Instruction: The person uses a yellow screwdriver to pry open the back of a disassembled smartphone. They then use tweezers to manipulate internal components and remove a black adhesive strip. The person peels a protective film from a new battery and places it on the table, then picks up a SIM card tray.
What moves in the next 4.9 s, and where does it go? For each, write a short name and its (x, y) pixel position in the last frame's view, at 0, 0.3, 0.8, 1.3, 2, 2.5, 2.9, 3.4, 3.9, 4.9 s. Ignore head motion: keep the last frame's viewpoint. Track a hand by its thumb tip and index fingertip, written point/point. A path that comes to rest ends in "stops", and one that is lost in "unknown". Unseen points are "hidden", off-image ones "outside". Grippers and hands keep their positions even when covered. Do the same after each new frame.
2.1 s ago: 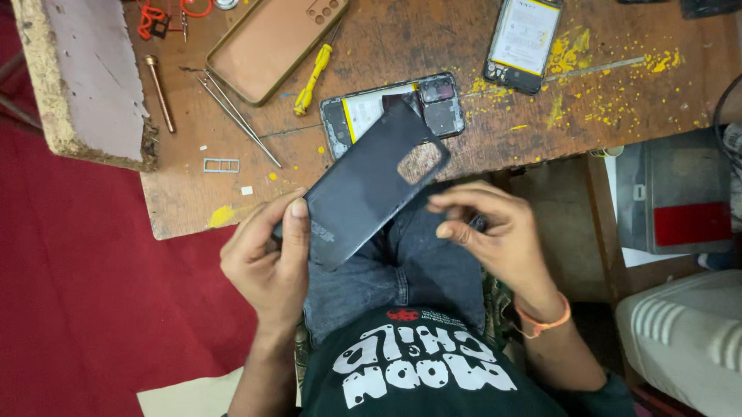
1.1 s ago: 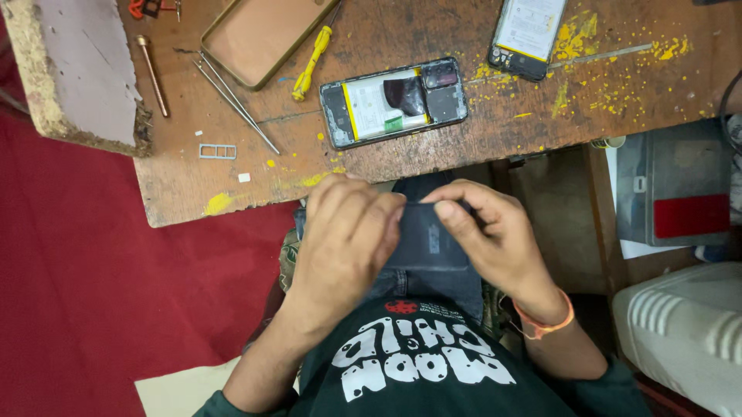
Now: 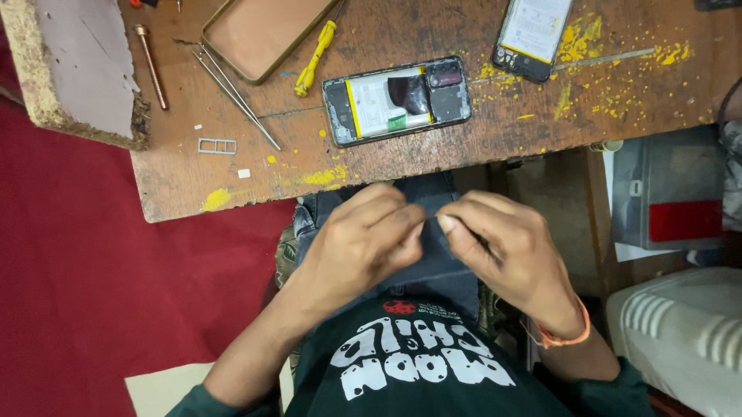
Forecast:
dark blue phone back cover: (415, 262) (414, 267) (417, 266) (416, 248) (428, 252) (425, 244) (428, 241) (519, 221) (490, 234) (482, 228)
left hand: (414, 241)/(412, 219) (416, 234)/(413, 216) (425, 235)/(422, 220) (403, 233)/(400, 218) (419, 231)/(417, 216) (408, 231)/(405, 212) (408, 230)/(406, 214) (324, 225)/(319, 210) (385, 212)/(398, 190) (370, 203)/(373, 190)
right hand: (453, 217)/(454, 212) (460, 217)/(463, 209) (450, 219)/(454, 212) (457, 210)/(460, 205) (467, 205)/(469, 203) (471, 199)/(474, 196) (477, 200)/(477, 196) (611, 177)/(598, 181) (578, 177)/(564, 182) (565, 180)/(555, 184)

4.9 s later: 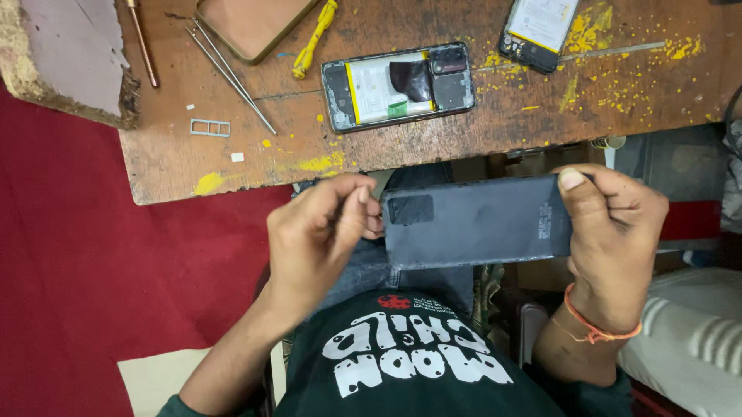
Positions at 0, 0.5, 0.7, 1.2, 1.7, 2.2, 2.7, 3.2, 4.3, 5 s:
dark blue phone back cover: (480, 222) (474, 230) (484, 233) (496, 234) (485, 249) (460, 244) (463, 229) (456, 191) (362, 274) (386, 299)
left hand: (366, 193)/(368, 180) (385, 210)/(383, 198) (370, 203)/(365, 189) (382, 211)/(391, 194) (388, 219)/(383, 208) (366, 202)/(357, 198) (287, 193)/(284, 191) (319, 233)/(322, 224) (361, 271)/(355, 252) (387, 304)/(379, 286)
right hand: (568, 175)/(557, 179) (554, 188)/(547, 195) (575, 197)/(573, 197) (605, 196)/(593, 200) (568, 219)/(567, 220) (541, 223)/(538, 228) (564, 221)/(550, 221) (567, 200)/(540, 199) (432, 264)/(427, 280) (431, 254)/(416, 260)

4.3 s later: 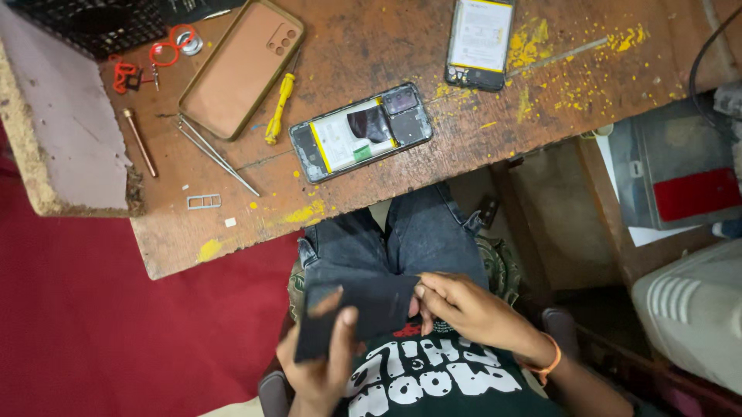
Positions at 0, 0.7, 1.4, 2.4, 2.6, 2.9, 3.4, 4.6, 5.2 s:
dark blue phone back cover: (359, 310) (387, 331) (411, 343) (162, 97) (185, 140) stops
opened smartphone with black patch on battery: (361, 132) (361, 132) (361, 132) (361, 132) (361, 132) (361, 132) (376, 137) (422, 255) (425, 267)
silver SIM card tray: (204, 202) (204, 202) (204, 202) (204, 202) (204, 202) (204, 202) (204, 202) (195, 187) (190, 213)
left hand: (348, 311)/(341, 293) (371, 340)/(359, 324) (390, 357)/(382, 343) (199, 147)/(193, 126) (308, 203)/(266, 162) (349, 193)/(322, 81) (364, 196)/(324, 80) (250, 229)/(207, 199) (244, 241)/(184, 214)
right hand: (420, 292)/(420, 307) (421, 281)/(409, 288) (425, 271)/(413, 268) (426, 287)/(417, 234) (433, 293)/(453, 250) (444, 310)/(432, 281) (422, 193)/(388, 185) (436, 261)/(404, 246) (439, 262)/(409, 258)

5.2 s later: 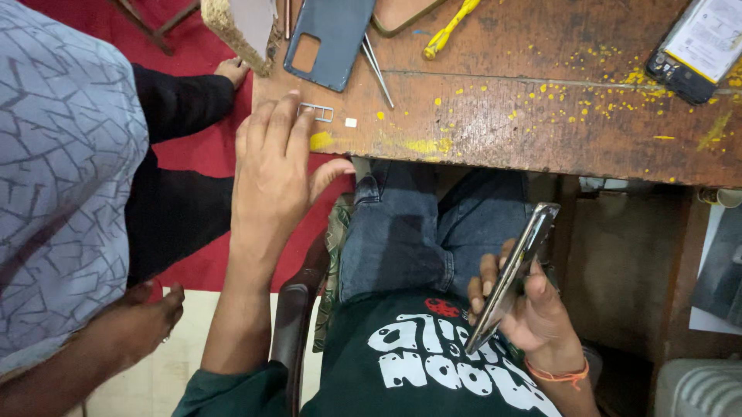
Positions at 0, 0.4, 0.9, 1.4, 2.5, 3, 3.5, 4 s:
opened smartphone with black patch on battery: (510, 278) (510, 282) (519, 258) (565, 179) (560, 151) stops
silver SIM card tray: (315, 112) (318, 121) (318, 121) (329, 138) (489, 238) (501, 242) (491, 246) (484, 242)
small white SIM card: (350, 123) (350, 123) hidden hidden hidden hidden hidden (481, 223)
left hand: (350, 167)/(307, 110) (351, 163)/(319, 113) (345, 156)/(335, 138) (323, 164)/(325, 145) (469, 240)/(476, 223) (476, 251)/(483, 236) (471, 241)/(478, 229) (471, 227)/(475, 217)
right hand: (543, 283)/(503, 263) (541, 286)/(503, 266) (536, 268)/(517, 239) (559, 212)/(570, 167) (498, 246)/(496, 225) (502, 247)/(502, 229) (491, 253)/(501, 227) (489, 250)/(497, 224)

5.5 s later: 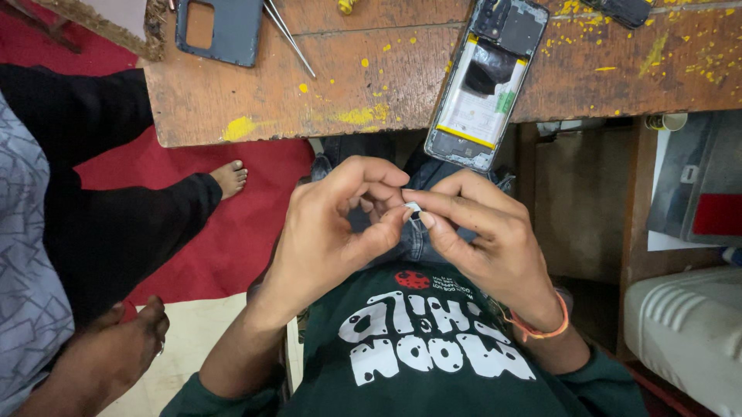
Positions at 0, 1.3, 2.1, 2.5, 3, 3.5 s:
opened smartphone with black patch on battery: (487, 81) (487, 81) (487, 81) (487, 81) (494, 86) (492, 155)
silver SIM card tray: (415, 213) (424, 204) (421, 197) (411, 208) (378, 243) (384, 222)
small white SIM card: (412, 207) (423, 199) (421, 193) (411, 206) (379, 241) (384, 220)
left hand: (400, 217)/(399, 178) (413, 212)/(417, 208) (420, 209)/(421, 200) (402, 213)/(409, 212) (376, 248)/(371, 243) (377, 228)/(374, 216)
right hand: (425, 219)/(415, 192) (435, 200)/(428, 192) (433, 196)/(429, 184) (477, 199)/(497, 170) (497, 143)/(542, 127) (497, 152)/(483, 145)

